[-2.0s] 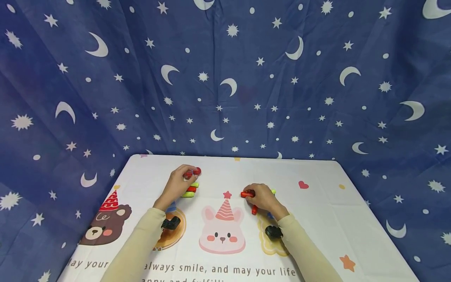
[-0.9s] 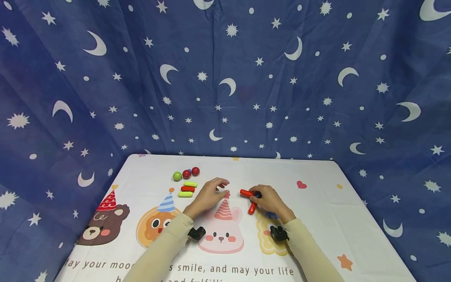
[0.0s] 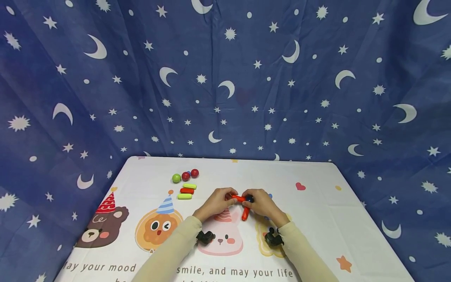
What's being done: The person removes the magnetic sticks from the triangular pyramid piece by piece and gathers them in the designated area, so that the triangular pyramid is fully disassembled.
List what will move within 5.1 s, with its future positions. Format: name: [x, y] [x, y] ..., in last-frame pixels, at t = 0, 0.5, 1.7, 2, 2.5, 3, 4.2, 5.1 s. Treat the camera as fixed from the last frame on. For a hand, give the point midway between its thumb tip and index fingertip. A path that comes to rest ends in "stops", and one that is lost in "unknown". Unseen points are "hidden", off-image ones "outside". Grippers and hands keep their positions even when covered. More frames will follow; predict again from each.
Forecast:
red magnetic stick: [239, 198] [237, 199] [227, 197] [220, 196] [208, 193] [197, 195] [183, 199] [183, 200]
left hand: [236, 198] [236, 199] [228, 199] [222, 198] [210, 194] [199, 195] [184, 200] [183, 201]

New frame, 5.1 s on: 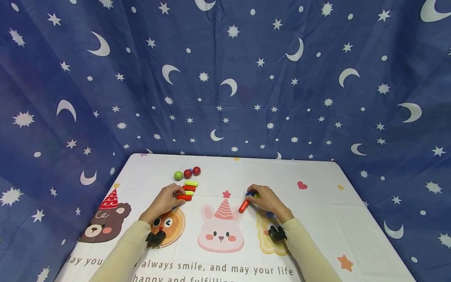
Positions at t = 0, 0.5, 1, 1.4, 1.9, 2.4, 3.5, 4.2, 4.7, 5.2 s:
red magnetic stick: [244, 206] [244, 205] [242, 204] [241, 203] [240, 202] [240, 200] [241, 197] [239, 198] [231, 196] [221, 193]
left hand: [185, 198] [185, 196] [193, 187] [207, 187] [220, 189] [231, 192] [243, 196] [241, 198] [234, 197] [223, 194]

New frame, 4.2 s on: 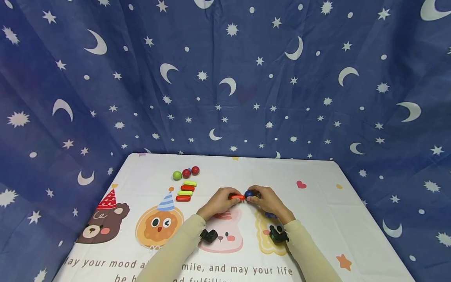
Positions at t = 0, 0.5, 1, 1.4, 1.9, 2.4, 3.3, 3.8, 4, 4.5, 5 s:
red magnetic stick: [238, 197] [230, 196] [220, 193] [208, 192] [195, 194] [186, 196] [181, 201] [182, 201] [182, 201] [179, 203] [179, 203]
left hand: [240, 198] [233, 197] [222, 193] [211, 192] [198, 195] [189, 197] [182, 202] [182, 202] [182, 201] [193, 194] [213, 194]

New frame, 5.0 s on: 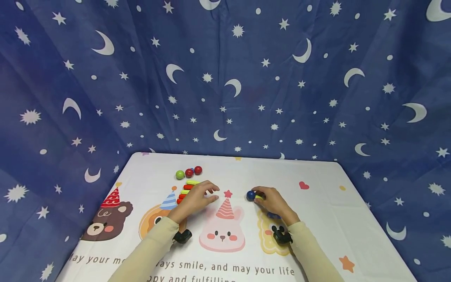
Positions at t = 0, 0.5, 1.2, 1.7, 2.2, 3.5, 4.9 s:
blue magnetic ball: [251, 195] [250, 196] [249, 196] [249, 195] [247, 195] [232, 188] [196, 184]
left hand: [218, 194] [232, 193] [244, 193] [249, 195] [250, 197] [234, 188] [199, 184]

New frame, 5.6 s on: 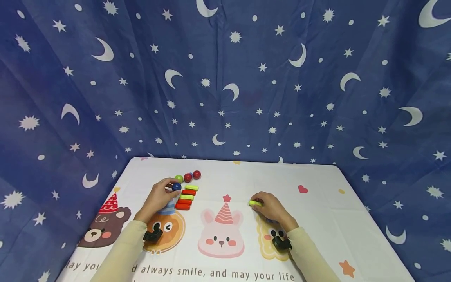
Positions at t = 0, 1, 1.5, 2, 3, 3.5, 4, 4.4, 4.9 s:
yellow magnetic stick: [255, 203] [255, 203] [255, 203] [256, 204] [255, 204] [253, 205] [251, 206] [249, 206] [246, 206]
left hand: [179, 186] [170, 183] [170, 182] [169, 179] [198, 184] [216, 192] [227, 197] [234, 202] [238, 204]

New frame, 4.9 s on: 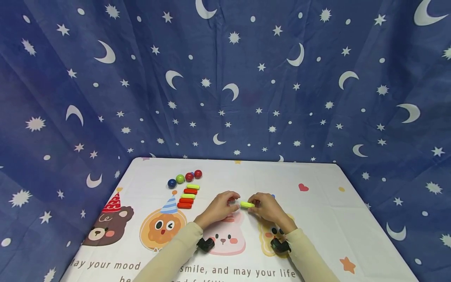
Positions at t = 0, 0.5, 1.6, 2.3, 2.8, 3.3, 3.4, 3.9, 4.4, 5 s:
yellow magnetic stick: [247, 204] [245, 207] [246, 208] [239, 207] [229, 204] [216, 200] [211, 199] [195, 199] [187, 201] [184, 208]
left hand: [239, 202] [239, 204] [244, 209] [238, 208] [228, 205] [215, 201] [211, 200] [195, 200] [186, 202] [182, 209]

